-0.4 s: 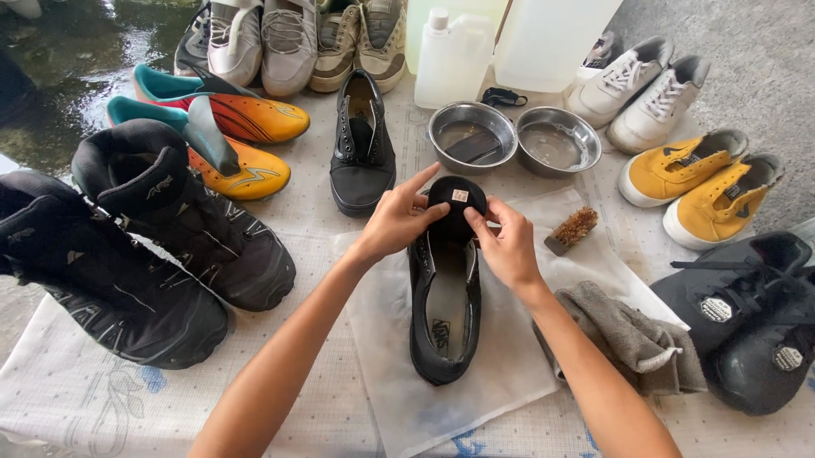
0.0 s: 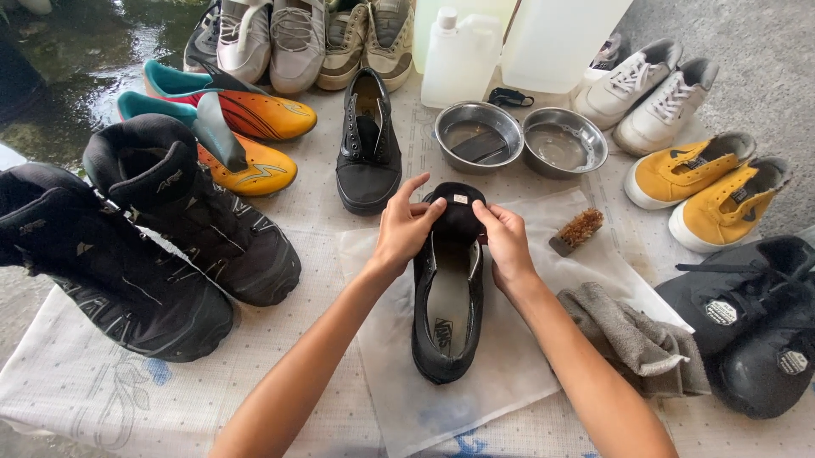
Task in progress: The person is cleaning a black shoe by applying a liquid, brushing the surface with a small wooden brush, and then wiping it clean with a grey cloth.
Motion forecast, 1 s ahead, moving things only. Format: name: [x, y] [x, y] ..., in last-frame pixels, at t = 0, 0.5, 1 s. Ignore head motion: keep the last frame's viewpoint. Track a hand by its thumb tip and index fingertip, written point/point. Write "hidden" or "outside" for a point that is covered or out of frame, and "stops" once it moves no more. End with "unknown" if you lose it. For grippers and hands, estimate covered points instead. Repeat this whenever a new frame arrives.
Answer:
right hand: [466, 196]/[458, 207] [473, 204]/[468, 217] [536, 297]/[515, 304]

